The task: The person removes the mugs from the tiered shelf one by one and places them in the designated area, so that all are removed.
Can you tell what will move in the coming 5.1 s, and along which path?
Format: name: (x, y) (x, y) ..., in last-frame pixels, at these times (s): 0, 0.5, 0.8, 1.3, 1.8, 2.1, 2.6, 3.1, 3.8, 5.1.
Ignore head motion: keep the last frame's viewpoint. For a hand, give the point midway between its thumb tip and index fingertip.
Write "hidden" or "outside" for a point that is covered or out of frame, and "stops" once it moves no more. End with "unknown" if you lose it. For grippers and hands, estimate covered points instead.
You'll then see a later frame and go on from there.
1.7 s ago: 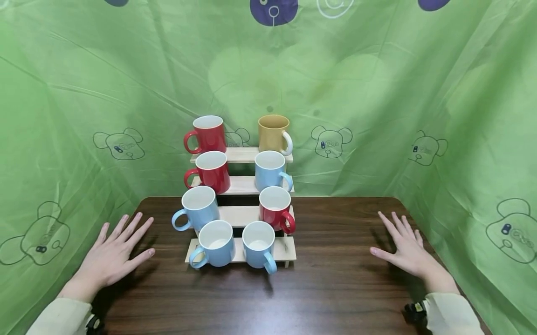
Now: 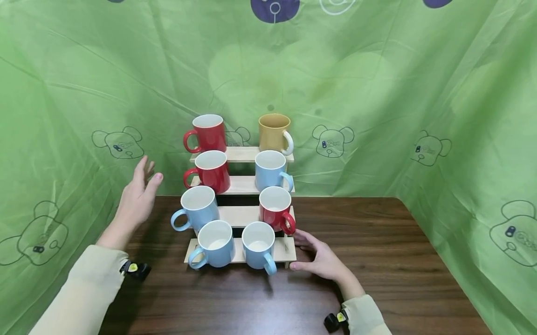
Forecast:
red mug with white interior: (209, 132) (209, 132) (209, 132) (209, 132) (209, 132) (209, 132) (209, 134) (209, 133) (206, 131) (159, 136)
left hand: (148, 163) (159, 146) (172, 133) (188, 122) (198, 120) (202, 120) (204, 122) (206, 124) (203, 123) (153, 126)

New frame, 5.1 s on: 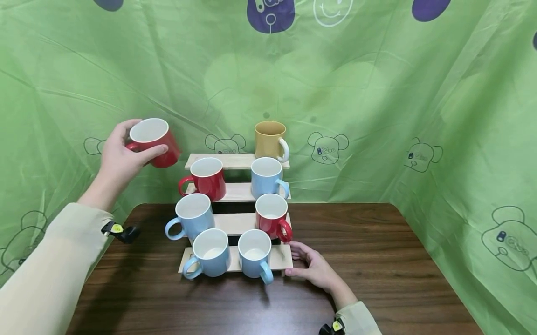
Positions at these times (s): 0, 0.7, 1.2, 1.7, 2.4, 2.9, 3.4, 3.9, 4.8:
red mug with white interior: (154, 142) (150, 176) (159, 200) (166, 210) (173, 213) stops
left hand: (149, 133) (142, 168) (153, 195) (161, 206) (167, 210) (169, 210) (169, 210) (162, 210) (154, 223)

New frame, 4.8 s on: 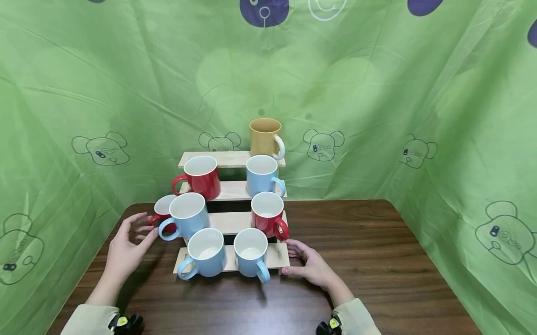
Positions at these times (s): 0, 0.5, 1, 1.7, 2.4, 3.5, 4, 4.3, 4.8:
left hand: (147, 224) (154, 235) (163, 245) (175, 256) (177, 260) stops
right hand: (282, 257) (281, 257) (281, 256) (282, 257) (281, 257) (281, 258) (293, 234) (299, 210) (303, 167)

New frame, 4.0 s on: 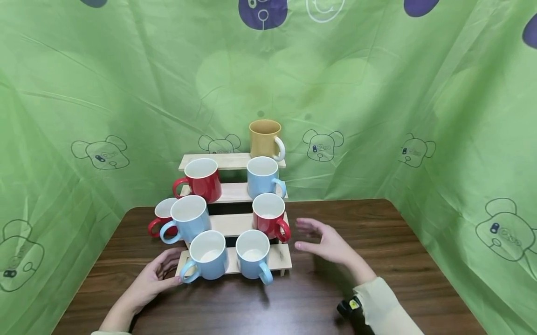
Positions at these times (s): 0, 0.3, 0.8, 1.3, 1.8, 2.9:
right hand: (295, 234) (300, 211) (303, 168) (297, 140) (287, 132) unknown

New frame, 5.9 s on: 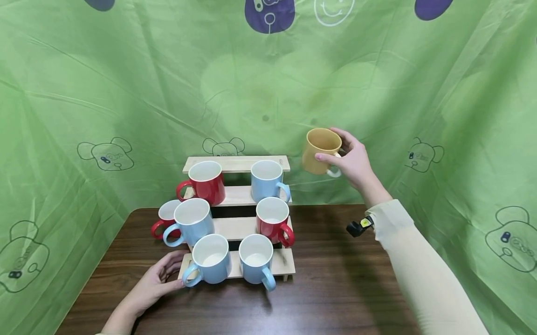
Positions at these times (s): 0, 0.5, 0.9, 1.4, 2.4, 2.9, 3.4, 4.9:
yellow mug with white handle: (321, 152) (330, 163) (326, 176) (323, 190) (317, 205) (316, 210) stops
right hand: (323, 141) (331, 154) (328, 167) (324, 183) (319, 199) (317, 204) stops

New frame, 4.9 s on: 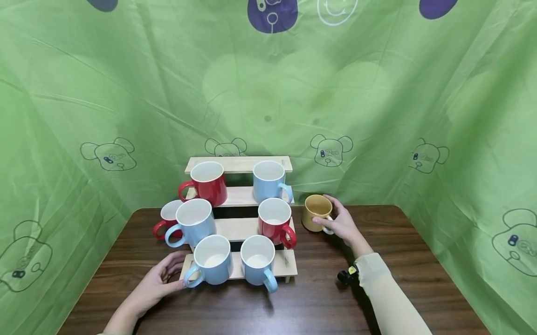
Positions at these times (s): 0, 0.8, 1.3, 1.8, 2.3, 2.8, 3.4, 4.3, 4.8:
right hand: (319, 208) (318, 204) (316, 185) (309, 170) (287, 169) (276, 170) (270, 172) (267, 175) (266, 174)

